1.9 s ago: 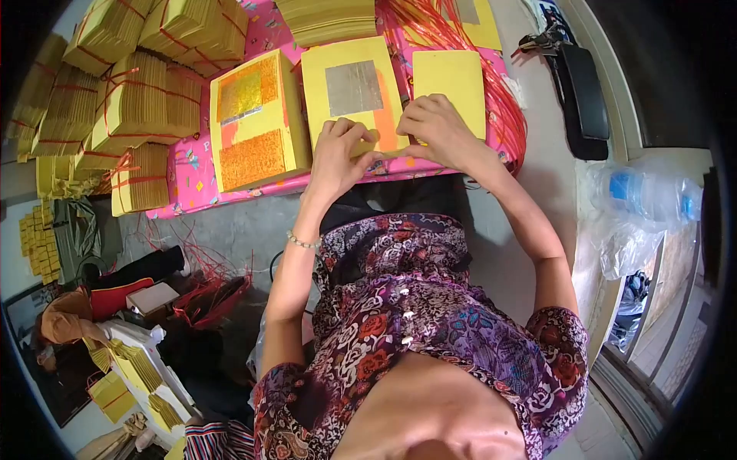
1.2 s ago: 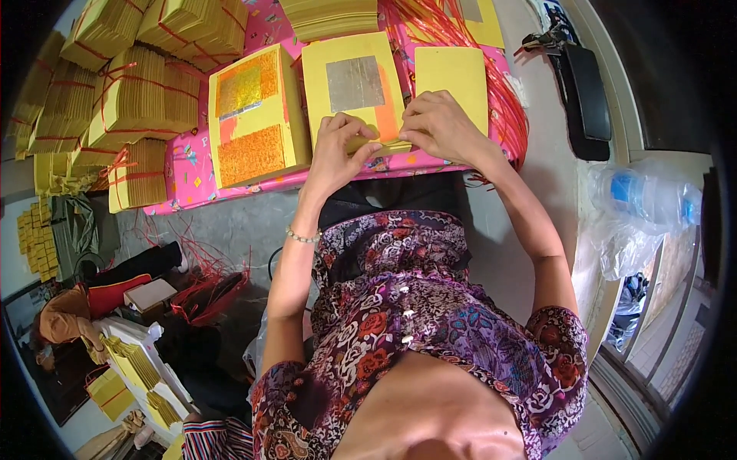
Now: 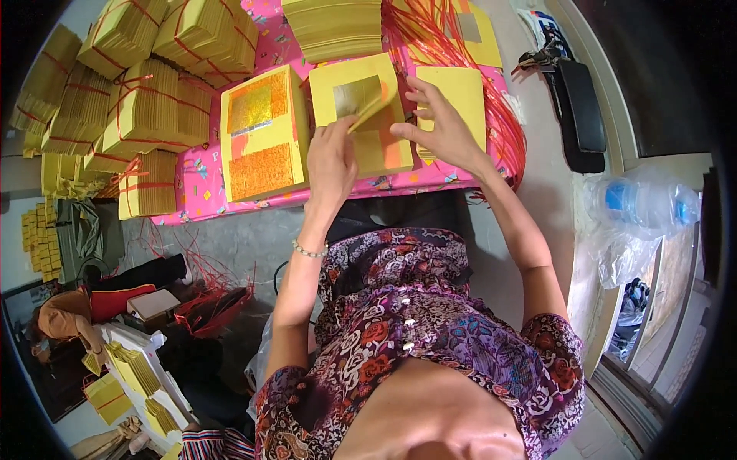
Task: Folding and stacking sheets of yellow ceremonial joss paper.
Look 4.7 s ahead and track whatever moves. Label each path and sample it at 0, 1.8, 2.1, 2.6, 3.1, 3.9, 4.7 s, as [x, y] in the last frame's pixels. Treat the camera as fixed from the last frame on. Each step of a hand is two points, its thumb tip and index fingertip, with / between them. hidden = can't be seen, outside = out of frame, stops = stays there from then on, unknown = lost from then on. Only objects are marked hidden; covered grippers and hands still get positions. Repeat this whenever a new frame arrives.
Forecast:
yellow joss paper sheets with silver foil: [366, 99] [387, 124] [389, 123] [396, 125] [402, 128] [425, 132] [446, 103]
left hand: [351, 139]/[358, 124] [374, 111]/[376, 99] [376, 110]/[376, 97] [385, 123]/[377, 97] [387, 127]/[379, 95] [399, 115]/[403, 92] [416, 88]/[417, 74]

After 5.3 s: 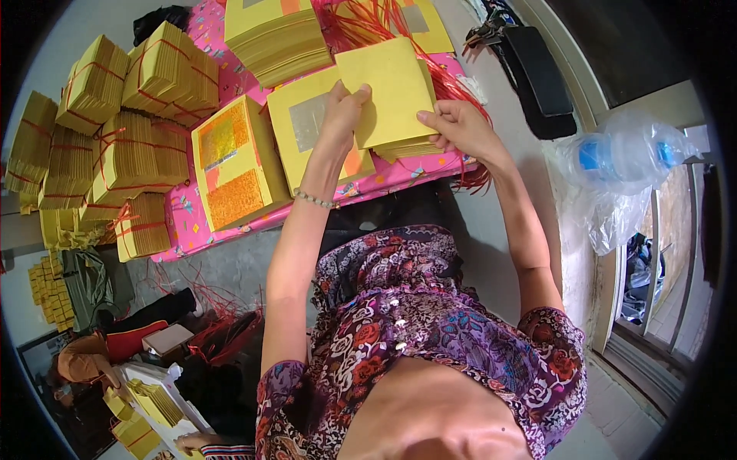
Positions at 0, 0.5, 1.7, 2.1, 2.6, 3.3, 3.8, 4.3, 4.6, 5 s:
yellow joss paper sheets with silver foil: [388, 92] [406, 103] [394, 100] stops
left hand: [368, 84]/[369, 78] [391, 98]/[386, 92] [364, 130]/[353, 112] [345, 183]/[334, 160] [336, 183]/[330, 167] [333, 175]/[330, 168] [333, 174]/[329, 170] [330, 168]/[328, 154] [301, 154]/[301, 140] [311, 151]/[304, 131]
right hand: [420, 115]/[426, 129] [432, 129]/[454, 140] [422, 103]/[426, 74] [413, 89]/[412, 56] [375, 166]/[367, 151] [371, 162]/[373, 152] [369, 157]/[370, 150] [357, 147]/[360, 136] [343, 132]/[355, 80] [342, 153]/[335, 106]

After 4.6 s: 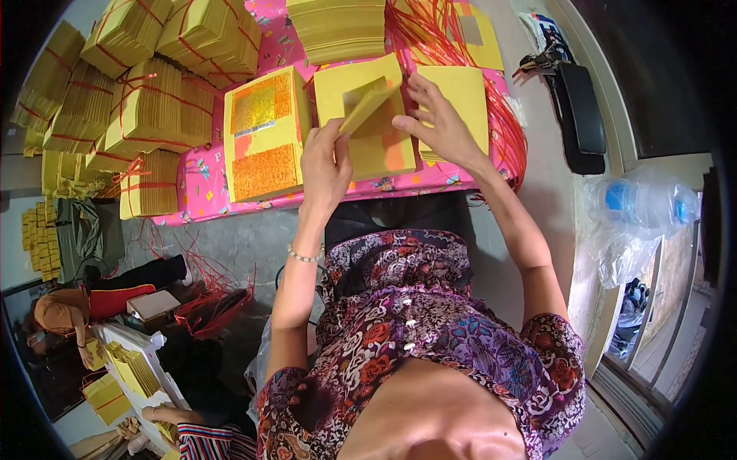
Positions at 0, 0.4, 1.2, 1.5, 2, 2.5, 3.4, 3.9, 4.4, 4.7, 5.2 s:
yellow joss paper sheets with silver foil: [366, 105] [375, 120] [387, 130] [387, 132] [390, 131] [393, 132] [393, 139] [383, 130] [370, 120] [404, 125] [459, 106]
left hand: [342, 138]/[345, 124] [360, 137]/[355, 116] [372, 124]/[370, 104] [373, 125]/[369, 104] [381, 126]/[371, 99] [388, 134]/[375, 99] [371, 131]/[366, 104] [354, 129]/[350, 106] [339, 121]/[332, 99] [366, 120]/[362, 96] [435, 97]/[424, 91]
right hand: [393, 125]/[410, 76] [391, 146]/[386, 97] [401, 119]/[394, 106] [400, 121]/[392, 109] [401, 126]/[399, 102] [408, 132]/[405, 104] [413, 117]/[408, 131] [396, 142]/[411, 165] [401, 159]/[402, 181] [418, 134]/[417, 140] [473, 95]/[480, 99]

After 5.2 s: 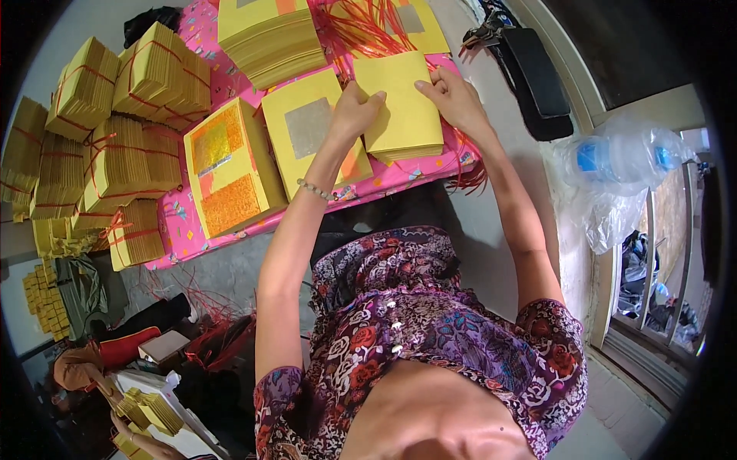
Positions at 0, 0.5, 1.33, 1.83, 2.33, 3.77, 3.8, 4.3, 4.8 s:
yellow joss paper sheets with silver foil: [310, 130] [310, 130] [310, 130] [310, 130] [315, 129] [313, 118] [312, 117] [325, 146] [332, 137]
left hand: [383, 95]/[372, 92] [392, 102]/[374, 97] [373, 113]/[353, 95] [334, 186]/[323, 161] [331, 185]/[326, 174] [296, 159]/[292, 145] [295, 158]/[293, 143] [295, 151]/[278, 132] [313, 134]/[310, 117]
right hand: [420, 85]/[430, 86] [422, 93]/[437, 83] [408, 99]/[413, 68] [383, 121]/[378, 83] [369, 171]/[365, 158] [338, 142]/[346, 91] [336, 143]/[345, 91] [337, 163]/[329, 122] [339, 132]/[336, 117]

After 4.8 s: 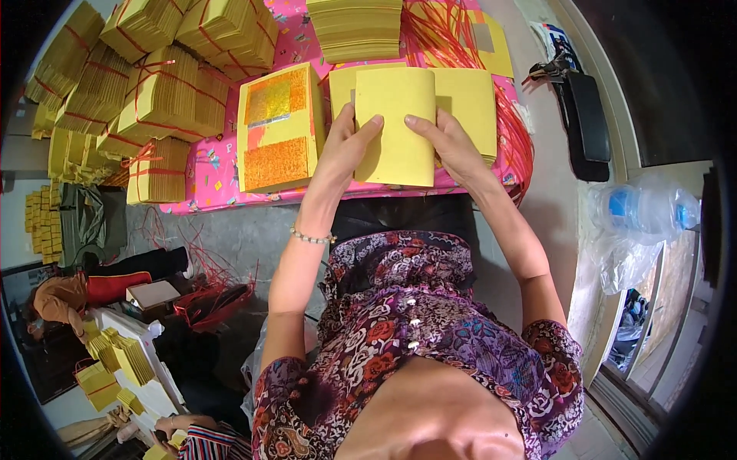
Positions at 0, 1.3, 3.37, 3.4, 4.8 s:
yellow joss paper sheets with silver foil: [394, 125] [391, 112] [436, 134] [436, 133] [455, 97]
left hand: [381, 117]/[379, 100] [367, 121]/[348, 90] [417, 127]/[412, 94] [413, 127]/[408, 95] [427, 89]/[425, 72]
right hand: [408, 121]/[403, 108] [399, 122]/[400, 91] [460, 108]/[451, 112] [457, 110]/[448, 116] [468, 90]/[465, 89]

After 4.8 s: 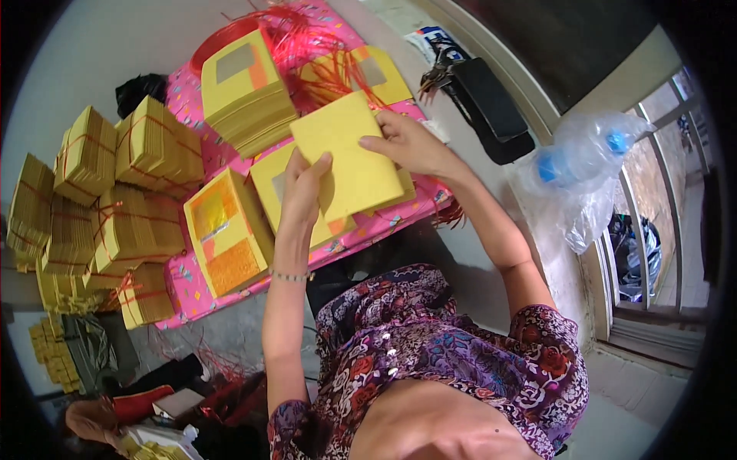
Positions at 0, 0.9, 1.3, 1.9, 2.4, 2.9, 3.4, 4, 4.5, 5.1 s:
yellow joss paper sheets with silver foil: [348, 155] [369, 160] [369, 163] [362, 163] stops
left hand: [330, 153]/[325, 137] [358, 154]/[347, 148] [361, 158]/[340, 152] [364, 159]/[338, 145] [354, 169]/[338, 154] [333, 184]/[316, 166] [255, 280]/[239, 267] [245, 280]/[234, 270] stops
right hand: [364, 138]/[364, 136] [385, 153]/[399, 137] [377, 152]/[380, 115] unknown

